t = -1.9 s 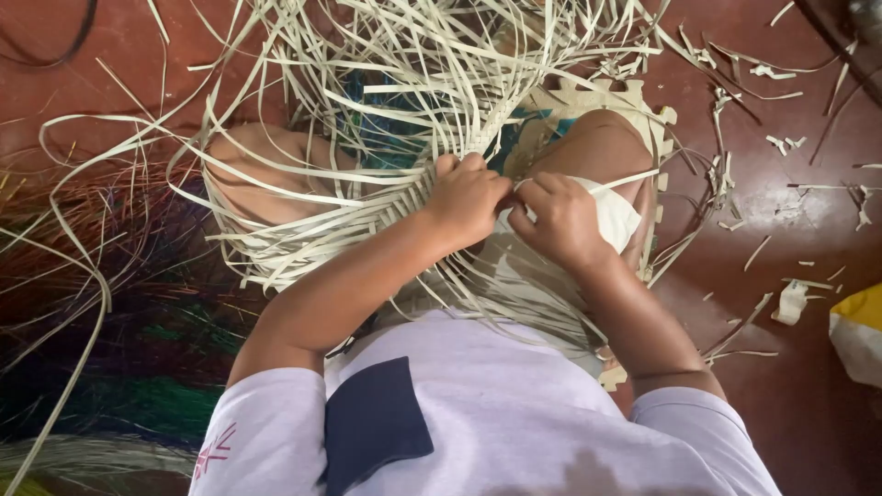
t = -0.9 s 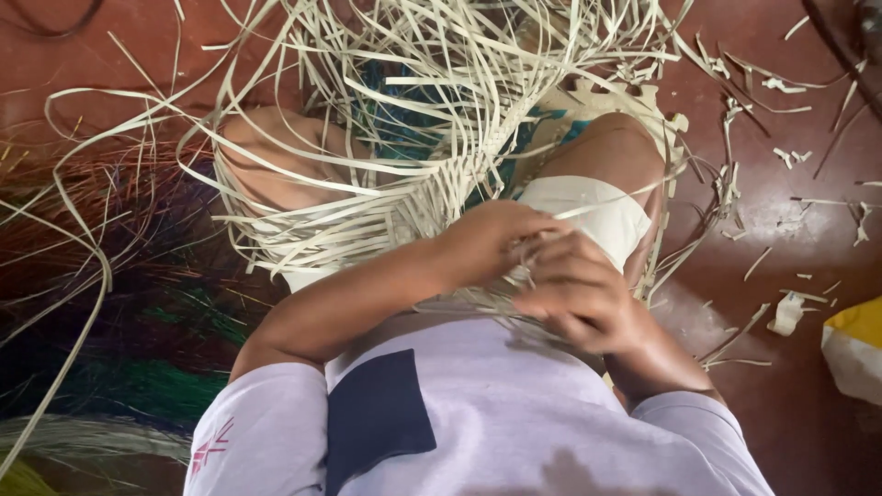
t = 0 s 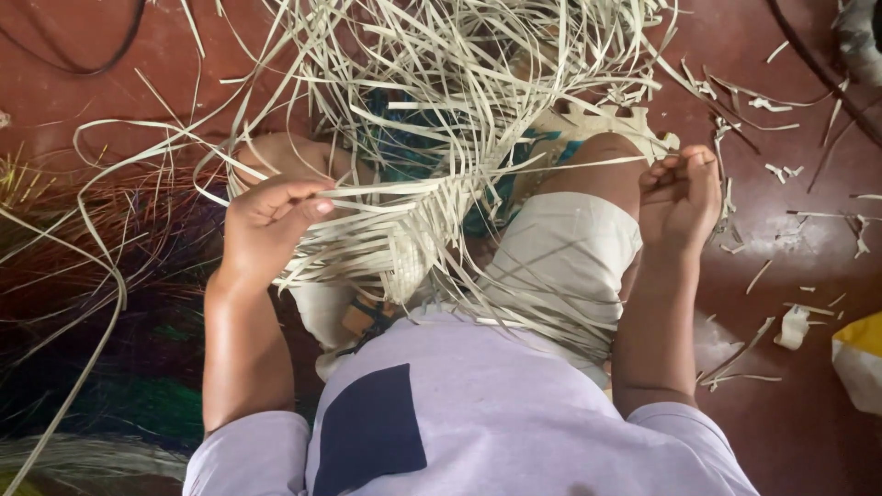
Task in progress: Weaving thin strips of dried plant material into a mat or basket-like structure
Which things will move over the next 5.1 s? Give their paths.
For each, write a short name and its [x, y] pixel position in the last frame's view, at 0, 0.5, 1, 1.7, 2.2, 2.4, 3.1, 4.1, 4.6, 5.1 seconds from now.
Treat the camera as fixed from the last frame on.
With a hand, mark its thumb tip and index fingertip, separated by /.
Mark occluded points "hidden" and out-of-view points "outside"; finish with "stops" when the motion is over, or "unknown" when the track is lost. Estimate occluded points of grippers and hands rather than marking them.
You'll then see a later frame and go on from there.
thin pale dried leaf strip: [482, 174] [256, 151] hidden hidden hidden hidden hidden hidden hidden hidden
long pale dried leaf strip: hidden hidden hidden hidden hidden hidden [702, 53] [531, 180] [532, 244] [598, 173]
left hand: [327, 204]/[326, 185] [218, 121]/[174, 86] [262, 128]/[256, 113] [264, 126]/[262, 116] [263, 125]/[262, 116] [264, 126]/[260, 113] [269, 130]/[253, 111] [512, 290]/[501, 289] [356, 355]/[319, 362] [508, 295]/[490, 245]
right hand: [698, 157]/[692, 155] [685, 103]/[680, 99] outside [647, 8]/outside [624, 12]/outside [631, 10]/outside [861, 24]/[835, 26] [542, 277]/[537, 268] [605, 212]/[597, 204] [520, 290]/[514, 281]

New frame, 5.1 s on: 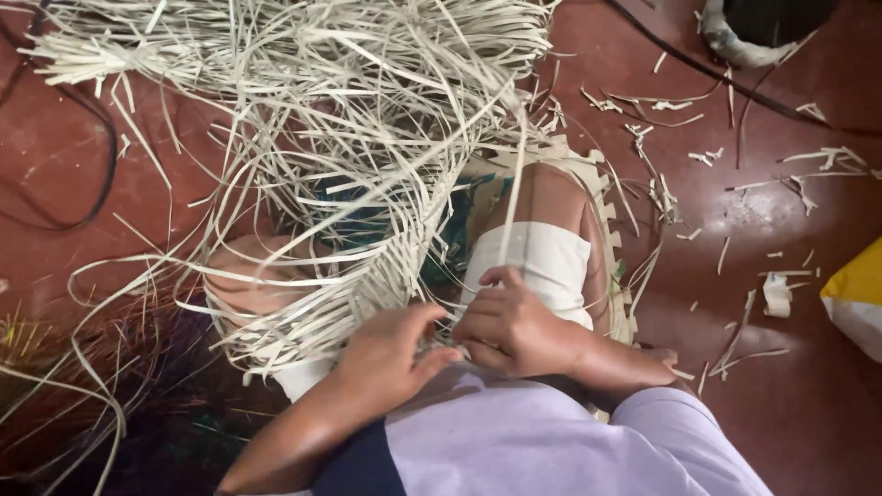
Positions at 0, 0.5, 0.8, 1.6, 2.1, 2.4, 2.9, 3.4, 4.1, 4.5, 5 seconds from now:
long pale dried leaf strip: [510, 227] [446, 318] [368, 302] [448, 206] [434, 217] [406, 239] [292, 204] [382, 286] [221, 391] [195, 301] [476, 285]
left hand: [457, 354]/[437, 310] [382, 422]/[394, 424] [279, 451]/[313, 476] [452, 237]/[459, 230] [456, 244]/[457, 233] [426, 264]/[440, 257] [296, 363]/[303, 360] [467, 278]/[475, 238] [344, 349]/[378, 309] [323, 218]/[323, 183] [471, 294]/[457, 286]
right hand: [469, 346]/[462, 339] [501, 253]/[489, 249] [526, 215]/[521, 213] [440, 262]/[446, 259] [451, 252]/[452, 269] [476, 215]/[465, 218] [543, 178]/[532, 176] [480, 264]/[474, 267] [543, 203]/[538, 205] [568, 221]/[559, 219] [485, 271]/[486, 273]

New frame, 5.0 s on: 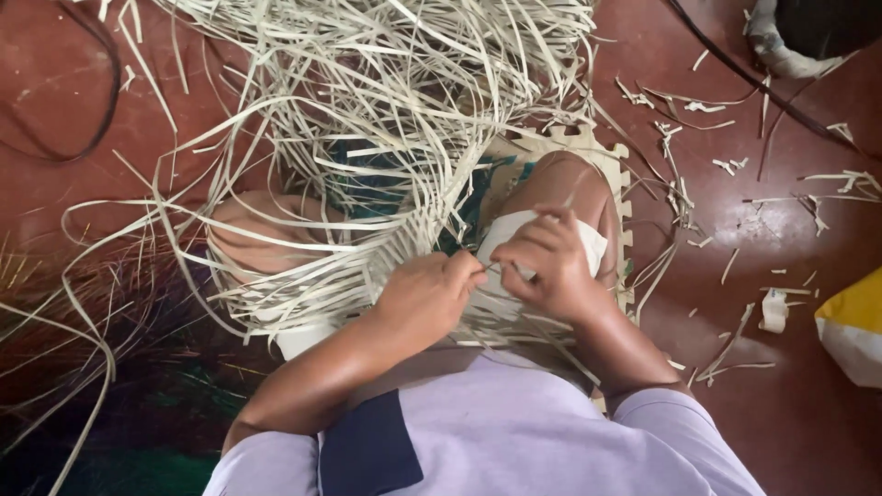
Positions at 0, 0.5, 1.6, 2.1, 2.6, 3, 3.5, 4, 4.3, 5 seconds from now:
long pale dried leaf strip: [488, 269] [496, 269] [468, 175] [541, 192] [691, 227] [501, 267] [496, 191] [449, 277] [433, 230] [477, 258]
left hand: [483, 278]/[468, 268] [423, 358]/[425, 370] [464, 184]/[462, 131] [318, 122]/[247, 68] [219, 140]/[118, 110] [499, 275]/[499, 256] [345, 226]/[349, 221] [424, 276]/[425, 275] [311, 248]/[317, 242] [460, 265]/[457, 265]
right hand: [499, 255]/[499, 258] [573, 178]/[563, 168] [445, 224]/[431, 228] [652, 229]/[657, 249] [811, 240]/[827, 251] [522, 261]/[511, 260] [689, 164]/[687, 161] [462, 275]/[464, 266] [529, 225]/[528, 221] [490, 258]/[488, 259]

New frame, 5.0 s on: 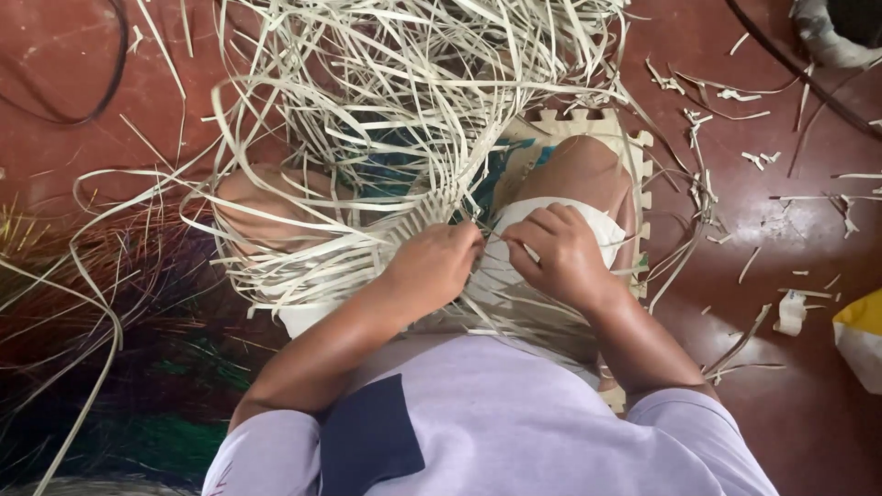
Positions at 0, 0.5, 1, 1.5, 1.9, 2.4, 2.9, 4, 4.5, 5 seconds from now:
long pale dried leaf strip: [493, 237] [492, 246] [491, 266] [497, 247] [493, 213] [476, 199] [482, 208] [478, 214] [482, 199] [490, 196]
left hand: [475, 244]/[472, 244] [482, 252]/[474, 261] [485, 282]/[467, 284] [478, 280]/[488, 282] [465, 228]/[487, 222] [490, 245]/[500, 243] [471, 207]/[486, 182] [473, 200]/[482, 192] [476, 202]/[484, 199] [472, 200]/[472, 204]
right hand: [507, 238]/[506, 239] [497, 246]/[504, 259] [489, 274]/[509, 286] [527, 209]/[533, 217] [493, 206]/[473, 208] [480, 215]/[469, 219] [494, 215]/[484, 208] [488, 202]/[490, 236] [480, 211]/[480, 186] [488, 194]/[485, 181]

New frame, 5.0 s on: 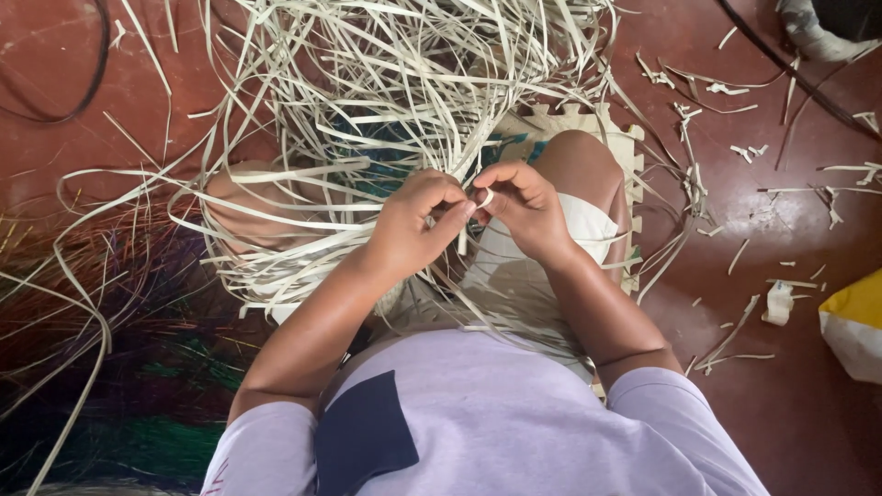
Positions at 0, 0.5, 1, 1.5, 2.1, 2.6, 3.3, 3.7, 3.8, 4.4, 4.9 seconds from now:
partly woven straw mat: [444, 165] [444, 165] [444, 165] [444, 165] [444, 165] [408, 215] [404, 203] stops
long pale dried leaf strip: [485, 198] [485, 192] [477, 206] [475, 195] [347, 135] [564, 73] [497, 103] [489, 114] [485, 119] [510, 102] [487, 123]
left hand: [467, 202]/[467, 206] [473, 212]/[485, 203] [463, 206]/[452, 214] [455, 206]/[461, 185] [437, 179]/[459, 170] [425, 169]/[398, 182] [429, 159]/[404, 162] [426, 184]/[408, 167] [426, 182]/[407, 166] [424, 167]/[404, 169] [432, 158]/[412, 146]
right hand: [482, 196]/[479, 183] [487, 187]/[484, 174] [476, 209]/[475, 191] [507, 177]/[520, 149] [472, 194]/[476, 187] [553, 74]/[556, 69] [478, 114]/[488, 103] [466, 136]/[473, 123] [463, 140]/[467, 128] [487, 117]/[496, 108] [451, 143]/[457, 132]

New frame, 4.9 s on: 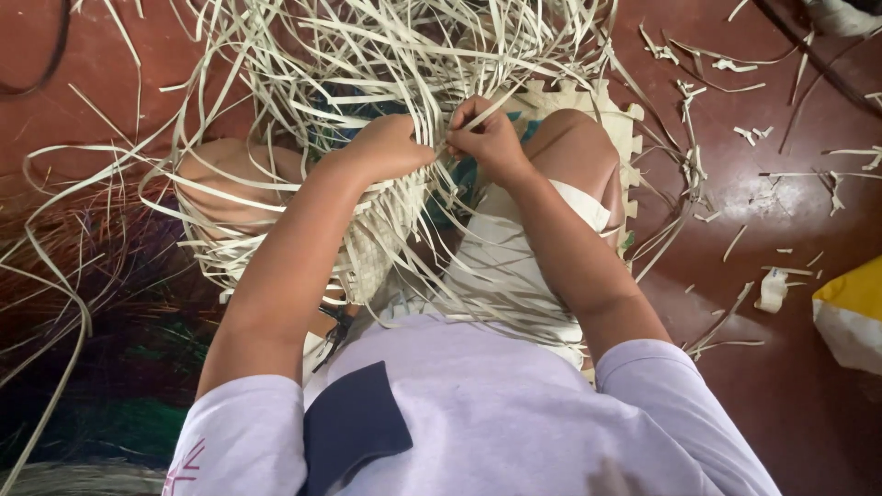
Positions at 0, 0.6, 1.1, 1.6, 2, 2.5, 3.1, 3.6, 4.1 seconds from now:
long pale dried leaf strip: [485, 114] [516, 95] [515, 96] [523, 104] [514, 92] [484, 101] [528, 93] [528, 95] [536, 124]
left hand: [429, 150]/[408, 138] [429, 129]/[415, 148] [418, 150]/[416, 145] [401, 136]/[406, 140] [408, 154]/[413, 146] [408, 156]/[407, 151] [400, 155]/[409, 150] [420, 151]/[413, 160] [429, 151]/[400, 164]
right hand: [448, 134]/[454, 124] [438, 138]/[445, 127] [436, 137]/[446, 128] [439, 140]/[446, 123] [441, 141]/[442, 134] [444, 150]/[441, 138] [441, 144]/[439, 131] [453, 154]/[447, 142] [444, 187]/[437, 175]

